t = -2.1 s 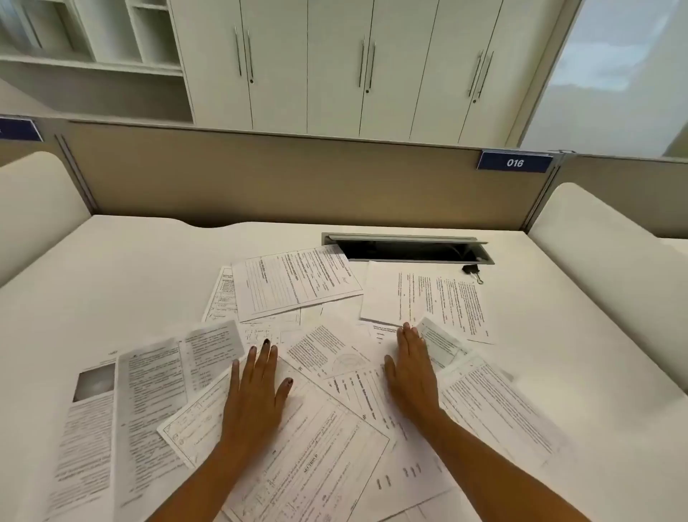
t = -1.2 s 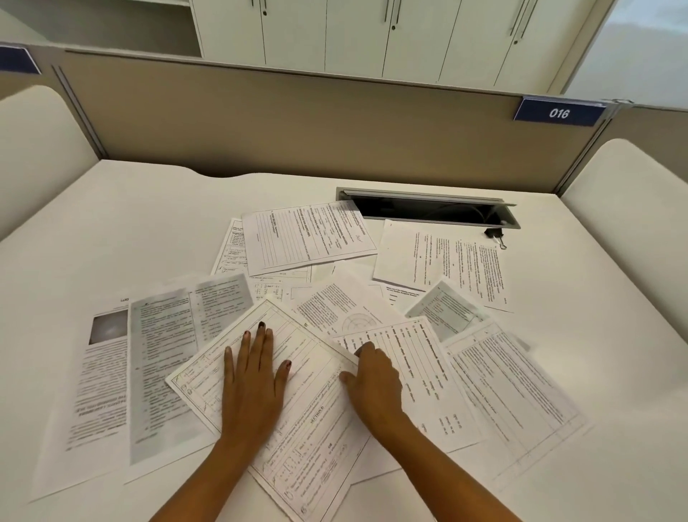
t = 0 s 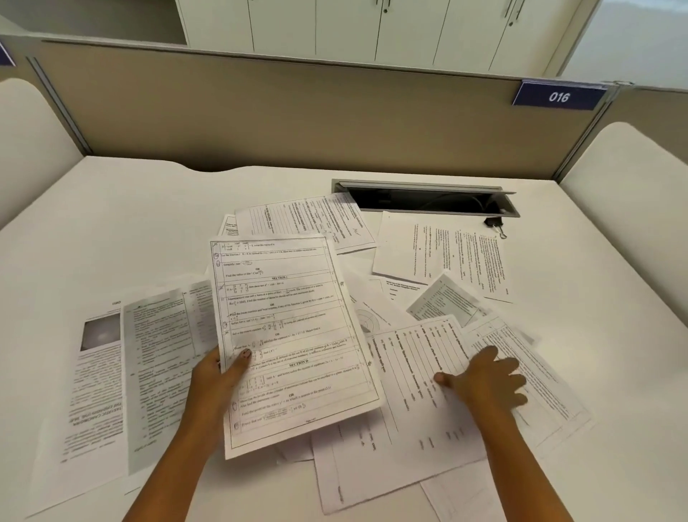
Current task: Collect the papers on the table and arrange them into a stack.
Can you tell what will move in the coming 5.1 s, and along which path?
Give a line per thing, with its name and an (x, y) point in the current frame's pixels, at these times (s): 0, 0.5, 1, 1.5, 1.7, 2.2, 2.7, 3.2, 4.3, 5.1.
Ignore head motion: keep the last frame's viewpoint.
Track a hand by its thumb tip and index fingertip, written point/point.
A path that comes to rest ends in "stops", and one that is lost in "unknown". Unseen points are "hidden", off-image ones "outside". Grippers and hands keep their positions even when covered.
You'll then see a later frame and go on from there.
bordered math exam sheet (top of the paper stack): (292, 339) (343, 345) (327, 310) (335, 272) (333, 279) (340, 311) (360, 331) (354, 335) (345, 333) (374, 257)
white sheet with sparse lines of text: (403, 409) (450, 338) (419, 275) (348, 166) hidden hidden hidden hidden hidden hidden
white sheet with boxed paragraphs: (532, 387) (532, 387) (532, 387) (532, 387) (532, 387) (504, 401) (492, 397) (462, 373) (453, 359) (477, 149)
sheet with grey printed panel: (449, 301) (449, 301) (449, 301) (449, 301) (449, 301) (449, 301) (449, 301) (474, 275) (467, 272) hidden
left hand: (251, 351)/(249, 338) (287, 331)/(291, 316) (275, 306)/(270, 293) (284, 289)/(254, 278) (276, 288)/(269, 283) (290, 308)/(290, 310) (313, 326)/(312, 316) (310, 332)/(309, 317) (301, 332)/(300, 316) (313, 279)/(316, 264)
right hand: (436, 376)/(495, 356) (440, 287)/(433, 288) (464, 233)/(434, 236) (394, 284)/(400, 279) (388, 300)/(400, 290) (470, 364)/(502, 357) (506, 399)/(567, 433) (459, 362)/(512, 382) (478, 353)/(504, 347) (510, 238)/(484, 230)

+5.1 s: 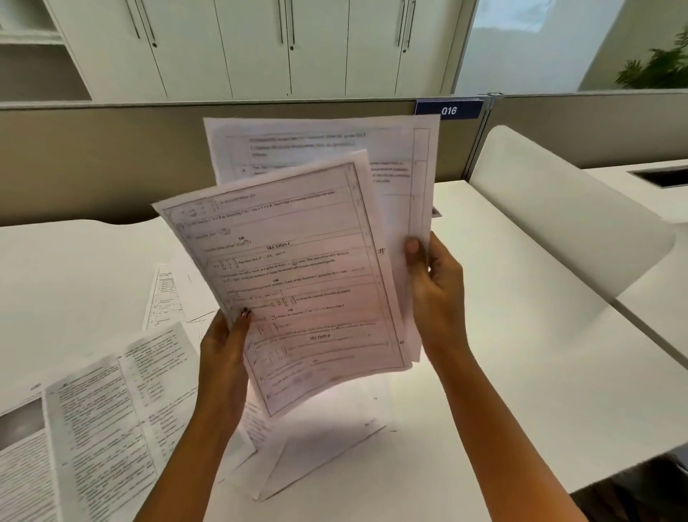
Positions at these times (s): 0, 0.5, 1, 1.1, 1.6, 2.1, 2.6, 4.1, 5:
bordered math exam sheet (top of the paper stack): (296, 280) (296, 274) (293, 304) (289, 298) (286, 294) (254, 314) (251, 313) (274, 300) (281, 294)
white sheet with boxed paragraphs: (360, 172) (397, 192) hidden hidden hidden hidden hidden hidden hidden
white sheet with dense paragraphs: (386, 261) (386, 261) (386, 261) (386, 261) (386, 261) (386, 261) (354, 246) (343, 213) hidden
left hand: (250, 312)/(254, 296) (243, 299)/(206, 289) (232, 313)/(215, 301) (228, 315)/(214, 307) (247, 337)/(230, 318) (218, 336)/(214, 326) (219, 332)/(216, 321) (237, 321)/(234, 311) (207, 300)/(205, 298)
right hand: (413, 240)/(395, 236) (374, 279)/(384, 268) (350, 310)/(355, 300) (352, 310)/(356, 303) (342, 341)/(342, 327) (372, 304)/(371, 289) (376, 276)/(374, 274) (393, 268)/(395, 262) (337, 302)/(345, 294)

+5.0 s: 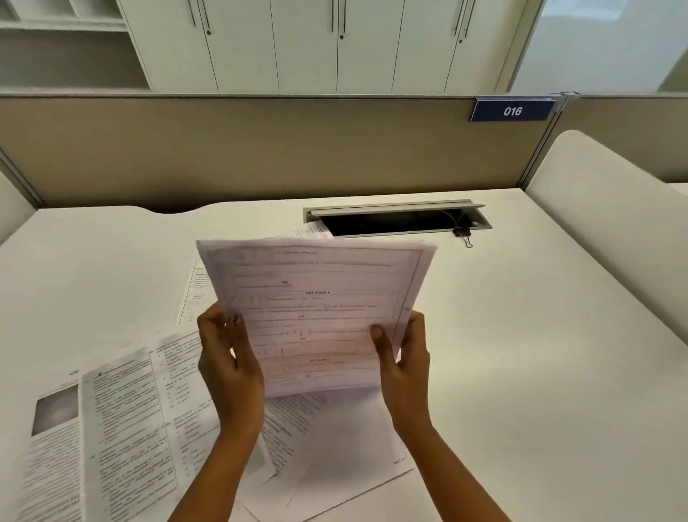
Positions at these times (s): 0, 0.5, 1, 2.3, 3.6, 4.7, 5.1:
bordered math exam sheet (top of the paper stack): (316, 314) (275, 291) (325, 304) (302, 307) (234, 364) (202, 341) (269, 391)
sheet with text and round diagram: (288, 430) (288, 430) (288, 430) (288, 430) (319, 406) (309, 380) (353, 378)
left hand: (239, 316)/(237, 311) (210, 316)/(215, 314) (198, 328)/(187, 315) (216, 293)/(202, 278) (187, 391)/(181, 375) (191, 385)/(201, 368) (223, 404)/(218, 391)
right hand: (376, 328)/(385, 319) (369, 356)/(366, 336) (413, 323)/(415, 318) (380, 300)/(379, 283) (340, 356)/(379, 327) (395, 398)/(367, 394) (375, 360)/(361, 369)

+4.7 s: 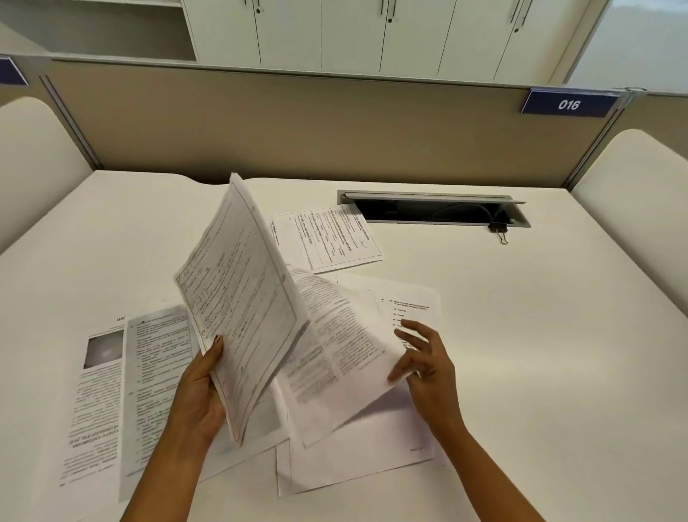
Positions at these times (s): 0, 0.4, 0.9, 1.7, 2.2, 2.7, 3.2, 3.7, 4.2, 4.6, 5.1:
bordered math exam sheet (top of the paper stack): (239, 301) (294, 356) (294, 349) (320, 236) (340, 293) (334, 279) (331, 287) (270, 304) (259, 319) (264, 319) (270, 320)
sheet with text and round diagram: (335, 350) (378, 353) (357, 319) (378, 99) hidden hidden hidden hidden hidden hidden hidden
mostly blank white sheet: (355, 441) (355, 441) (355, 441) (355, 441) (355, 441) (355, 441) (355, 441) (349, 419) (356, 392) (382, 380) (384, 385)
left hand: (226, 340)/(236, 325) (251, 363)/(248, 351) (252, 356)/(251, 346) (256, 267)/(242, 263) (251, 280)/(247, 270) (284, 318)/(272, 299) (286, 331)/(270, 318) (247, 342)/(236, 332) (240, 361)/(230, 347) (247, 359)/(238, 345) (252, 358)/(243, 346)
right hand: (415, 380)/(389, 371) (399, 341)/(384, 348) (367, 348)/(369, 345) (384, 313)/(402, 297) (399, 315)/(414, 302) (388, 326)/(390, 310) (384, 333)/(389, 320) (381, 369)/(413, 355) (402, 352)/(413, 351) (435, 372)/(446, 363) (434, 364)/(438, 350)

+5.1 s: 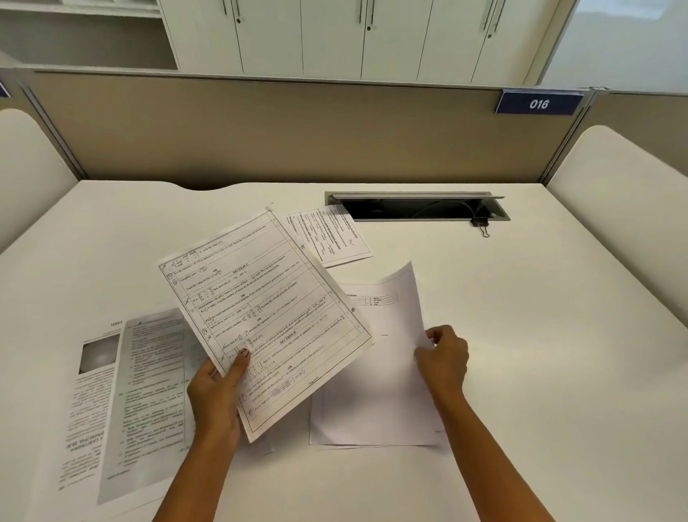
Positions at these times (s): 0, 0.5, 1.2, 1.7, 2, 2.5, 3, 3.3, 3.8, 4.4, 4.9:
bordered math exam sheet (top of the paper stack): (264, 316) (309, 313) (331, 294) (352, 287) (348, 283) (327, 267) (326, 252) (356, 277) (356, 302) (354, 313) (343, 293)
mostly blank white sheet: (376, 366) (393, 282) (407, 234) hidden hidden hidden hidden hidden hidden hidden hidden
left hand: (248, 353)/(239, 342) (280, 348)/(268, 331) (288, 305)/(269, 298) (282, 280)/(273, 269) (286, 294)/(280, 285) (286, 290)/(282, 285) (289, 305)/(278, 286) (252, 306)/(235, 282) (271, 306)/(261, 300) (264, 306)/(256, 297) (258, 255)/(258, 253)
right hand: (424, 352)/(427, 338) (406, 311)/(420, 280) (392, 302)/(400, 291) (403, 297)/(422, 289) (405, 308)/(409, 302) (386, 334)/(393, 320) (400, 309)/(403, 296) (445, 301)/(445, 301) (441, 324)/(437, 322) (441, 324)/(449, 316) (408, 266)/(423, 233)

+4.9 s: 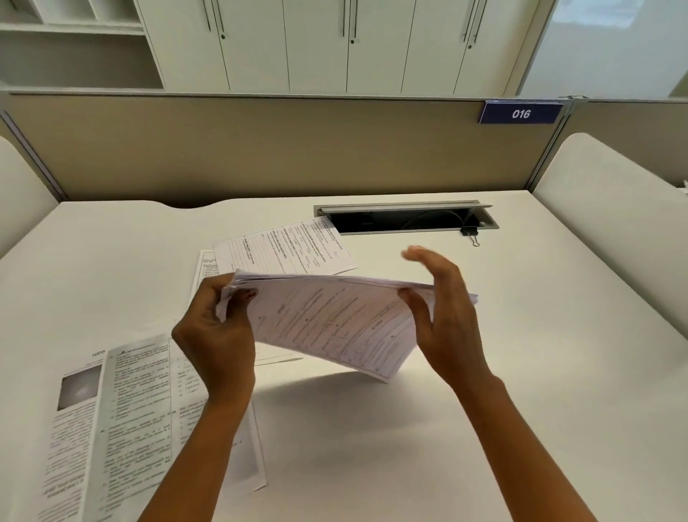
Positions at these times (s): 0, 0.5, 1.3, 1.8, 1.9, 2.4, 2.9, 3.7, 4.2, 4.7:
bordered math exam sheet (top of the paper stack): (333, 317) (315, 285) (231, 321) (220, 308) (215, 310) (229, 327) (250, 334) (248, 332) (261, 345) (275, 335)
form with bold headings and ruled lines: (285, 251) (285, 251) (285, 251) (294, 241) (297, 243) (334, 267) (347, 276) (382, 321) (391, 337) (356, 267)
bordered sheet with handwritten marks: (206, 269) (206, 269) (276, 338) (292, 353) (295, 355) (377, 374) (397, 379) (397, 379) (401, 410) (393, 222)
left hand: (244, 281)/(244, 279) (259, 282)/(170, 268) (177, 330)/(179, 319) (181, 324)/(193, 311) (175, 326)/(187, 312) (186, 335)/(188, 318) (208, 340)/(214, 328) (205, 341)/(215, 329) (216, 346)/(223, 334) (229, 338)/(236, 328)
right hand: (399, 287)/(413, 252) (405, 282)/(397, 277) (316, 281)/(313, 275) (268, 303)/(282, 261) (277, 298)/(285, 270) (365, 332)/(351, 293) (355, 286)/(401, 287) (394, 283)/(400, 280) (390, 305)/(396, 290) (389, 271)/(394, 261)

